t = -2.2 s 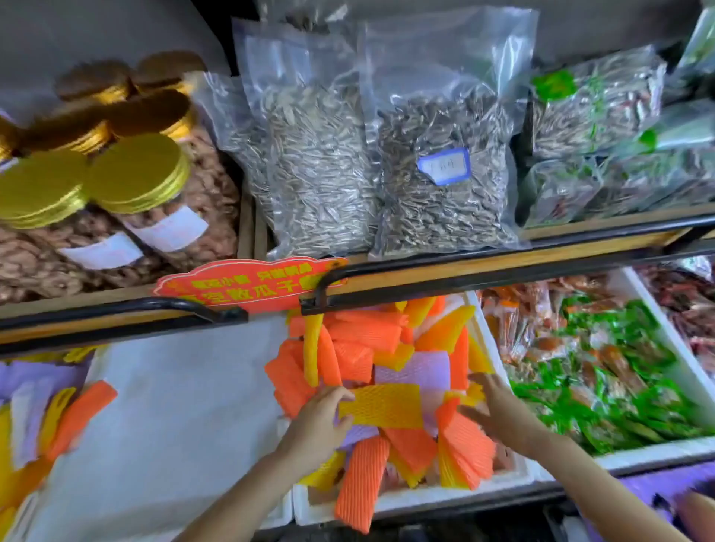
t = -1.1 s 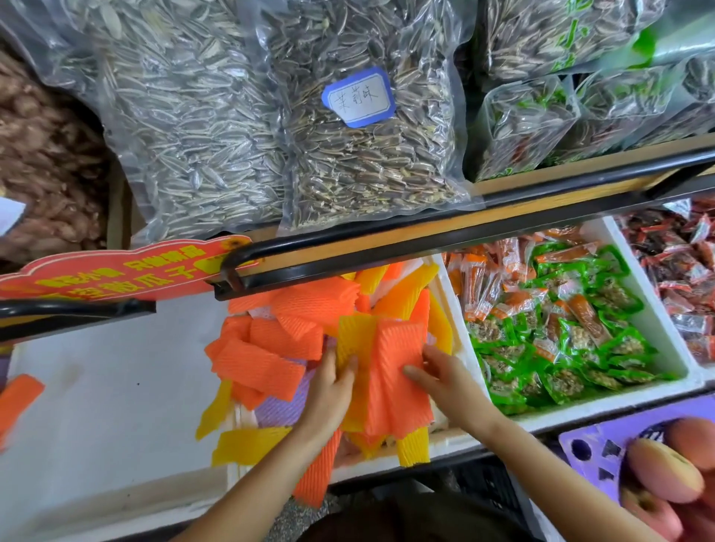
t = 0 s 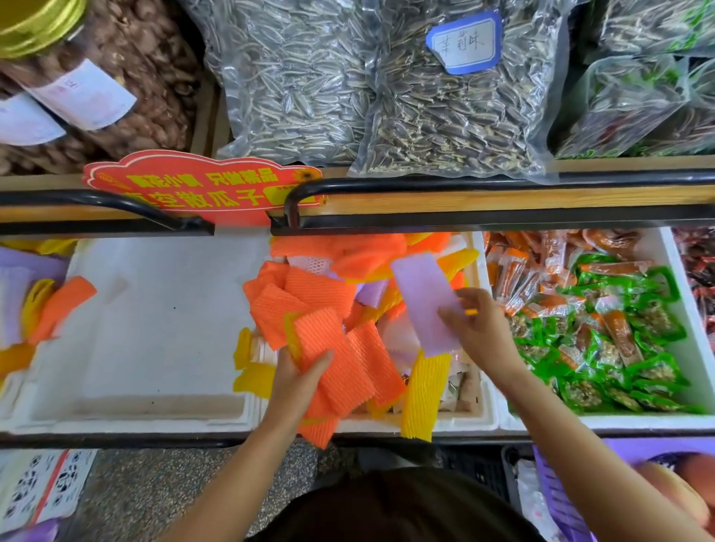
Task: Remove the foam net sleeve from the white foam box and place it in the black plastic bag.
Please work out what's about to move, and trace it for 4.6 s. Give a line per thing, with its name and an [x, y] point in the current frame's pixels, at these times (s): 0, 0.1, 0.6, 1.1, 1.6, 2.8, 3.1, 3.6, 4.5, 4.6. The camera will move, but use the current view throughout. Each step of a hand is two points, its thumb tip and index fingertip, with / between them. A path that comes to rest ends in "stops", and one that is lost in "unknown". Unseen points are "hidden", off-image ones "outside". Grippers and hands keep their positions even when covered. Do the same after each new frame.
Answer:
bunch of yellow, orange and purple foam sleeves: [333, 360] [346, 359] [338, 364] [319, 379] [301, 392] [148, 476] [141, 494] outside outside hidden
left hand: [330, 349]/[321, 335] [345, 347]/[338, 336] [354, 367]/[345, 348] [333, 377]/[320, 357] [315, 383]/[294, 365] [147, 475]/[133, 462] [142, 489]/[121, 489] outside unknown
right hand: [440, 307]/[453, 292] [417, 335]/[427, 316] [390, 376]/[396, 347] [420, 371]/[439, 360] [323, 372]/[328, 353] [265, 383]/[284, 360] [212, 405]/[237, 367] outside unknown

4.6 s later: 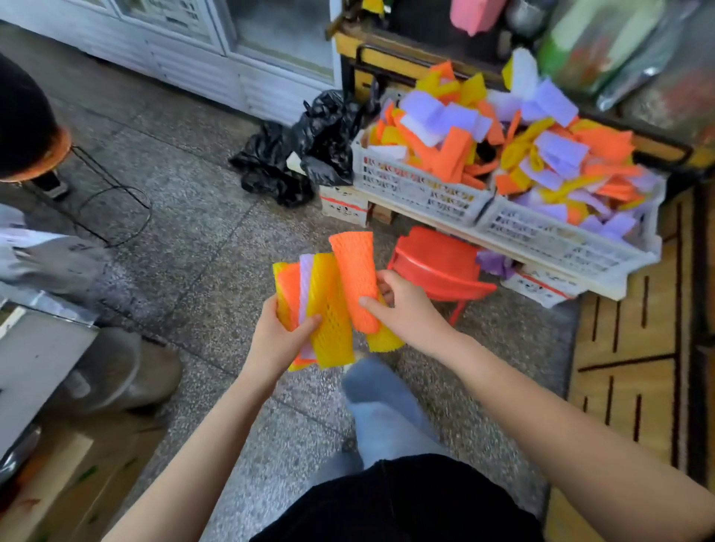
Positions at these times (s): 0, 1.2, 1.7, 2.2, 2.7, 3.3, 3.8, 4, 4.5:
black plastic bag: [271, 165] [271, 165] [271, 165] [271, 165] [271, 165] [271, 165] [254, 107] [249, 73] [244, 26]
bunch of yellow, orange and purple foam sleeves: [324, 307] [113, 102] [125, 40] outside [244, 80] [281, 148] [270, 109] [265, 75] [270, 12]
left hand: [316, 317]/[296, 300] [110, 98]/[91, 96] [125, 32]/[112, 35] outside/[163, 2] [230, 76]/[238, 81] [260, 146]/[253, 143] [253, 93]/[249, 97] [250, 59]/[246, 61] [243, 5]/[255, 1]
right hand: [358, 298]/[365, 276] [231, 68]/[243, 67] [204, 13]/[217, 15] outside/[176, 3] [233, 83]/[248, 85] [274, 144]/[291, 151] [263, 105]/[284, 111] [257, 70]/[282, 77] outside/[281, 25]

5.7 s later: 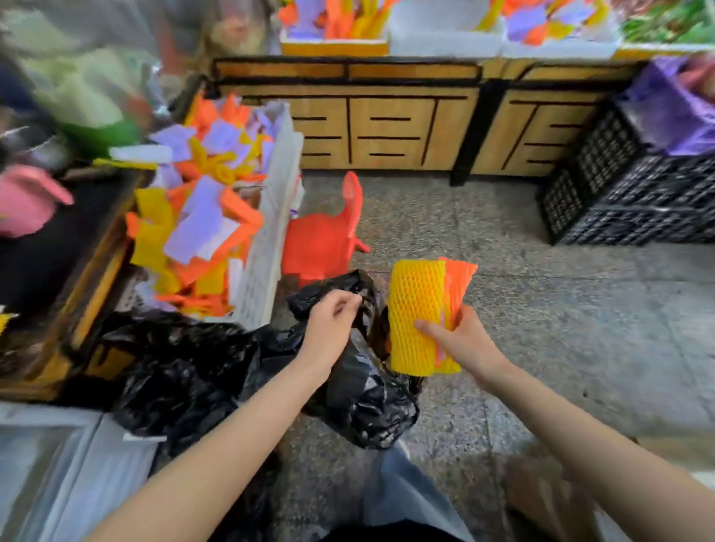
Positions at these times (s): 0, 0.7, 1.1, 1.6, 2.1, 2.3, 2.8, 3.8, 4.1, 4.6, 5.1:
black plastic bag: [357, 369] [431, 172] [428, 112] [465, 29] outside outside outside outside outside outside outside
bunch of yellow, orange and purple foam sleeves: [429, 315] [519, 149] [558, 96] [569, 18] outside outside outside [517, 14] [513, 7] outside outside
left hand: [359, 290]/[364, 297] [406, 102]/[407, 110] [425, 55]/[425, 63] outside outside outside outside outside outside outside outside
right hand: [423, 318]/[447, 308] [509, 144]/[537, 142] [549, 91]/[576, 89] [561, 9]/[578, 10] outside outside outside [515, 5]/[529, 4] outside outside outside

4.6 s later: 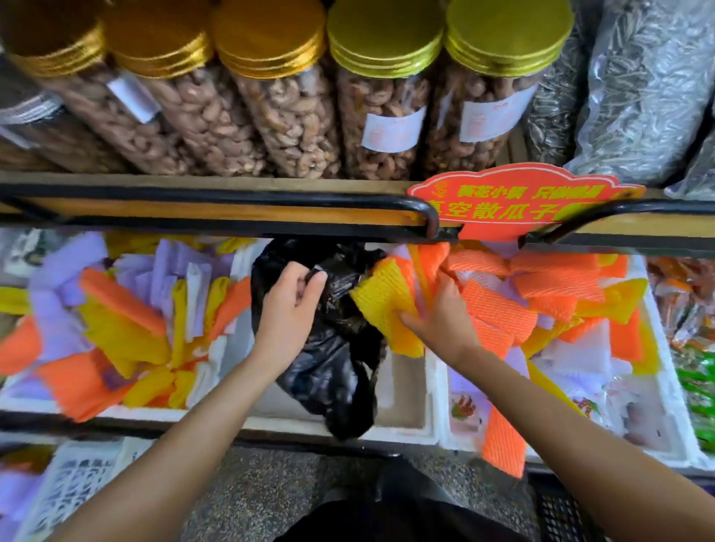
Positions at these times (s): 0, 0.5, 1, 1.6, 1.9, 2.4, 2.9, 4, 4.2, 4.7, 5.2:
black plastic bag: [330, 335] [265, 335] [284, 357] [290, 384] [301, 386] [328, 344] [341, 355] [347, 348] stops
bunch of yellow, orange and purple foam sleeves: [400, 297] [332, 357] [376, 313] [292, 373] [352, 355] stops
bunch of mostly orange foam sleeves: hidden hidden hidden hidden hidden hidden [498, 314] [498, 314] [503, 318] [539, 324] [568, 347]
left hand: [316, 273]/[303, 293] [211, 343]/[209, 365] [211, 337]/[219, 353] [185, 368]/[206, 363] [187, 370]/[203, 366] [203, 322]/[210, 311] [254, 298]/[237, 285] [471, 347]/[475, 318] [475, 348]/[476, 321] [509, 330]/[503, 303] [553, 310]/[561, 321]
right hand: [398, 311]/[431, 279] [349, 398]/[358, 330] [374, 327]/[402, 275] [306, 394]/[315, 354] [370, 397]/[379, 345] [428, 318]/[440, 326] [440, 350]/[444, 343] [565, 315]/[557, 284] [582, 321]/[572, 293] [619, 325]/[622, 302] [591, 383]/[576, 349]

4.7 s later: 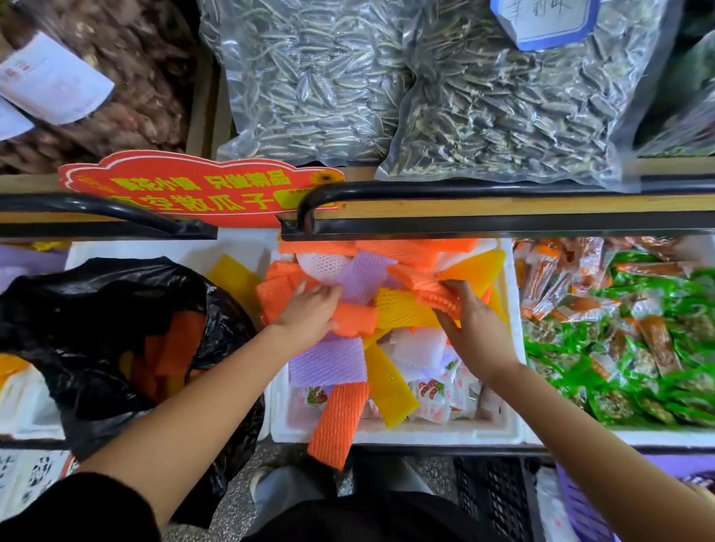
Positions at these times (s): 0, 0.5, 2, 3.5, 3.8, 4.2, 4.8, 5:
bunch of mostly orange foam sleeves: [357, 313] [348, 345] [330, 380] [277, 381] [266, 381] [261, 381] [243, 371] [195, 370]
yellow foam net sleeve: [390, 386] [390, 386] [390, 386] [390, 386] [406, 390] [359, 418] [276, 386] [188, 386]
left hand: [340, 318]/[341, 288] [333, 306]/[352, 314] [338, 375]/[336, 346] [286, 398]/[272, 356] [276, 393]/[265, 357] [268, 403]/[258, 354] [228, 390]/[211, 343] [153, 388]/[169, 345]
right hand: [435, 309]/[443, 283] [388, 378]/[365, 345] [345, 369]/[354, 353] [394, 404]/[406, 385] [425, 413]/[433, 405] [337, 443]/[363, 444] [277, 423]/[299, 398] [139, 459]/[235, 362]

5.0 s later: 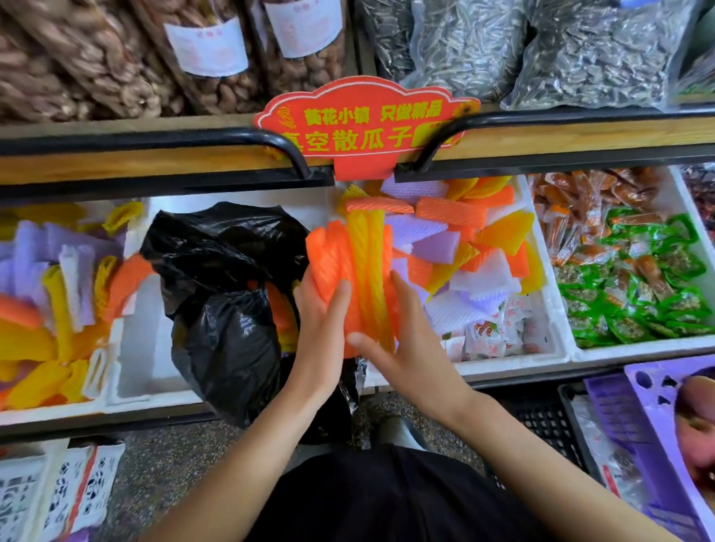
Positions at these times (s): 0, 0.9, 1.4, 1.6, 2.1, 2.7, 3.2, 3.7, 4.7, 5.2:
black plastic bag: [229, 307] [275, 347] [263, 358] [236, 338] [232, 354] [209, 321] stops
bunch of mostly orange foam sleeves: [355, 279] [306, 264] [299, 260] [295, 242] [223, 284] [230, 337] stops
bunch of purple and orange foam sleeves: hidden hidden hidden hidden [388, 296] [388, 296] [388, 296] [422, 284] [381, 301] [375, 295]
left hand: [353, 276]/[340, 254] [243, 322]/[233, 307] [166, 300]/[163, 322] [33, 292]/[47, 302] [42, 306]/[45, 328] [288, 272]/[281, 253] [362, 277]/[321, 265] [360, 284]/[345, 277] [395, 311]/[349, 297] [380, 302]/[348, 297]
right hand: [342, 338]/[387, 271] [294, 300]/[334, 237] [293, 287]/[328, 231] [294, 276]/[321, 219] [263, 313]/[244, 268] [389, 296]/[394, 276] [399, 311]/[413, 285] [436, 291]/[438, 277] [400, 273]/[417, 224] [414, 266]/[415, 263]

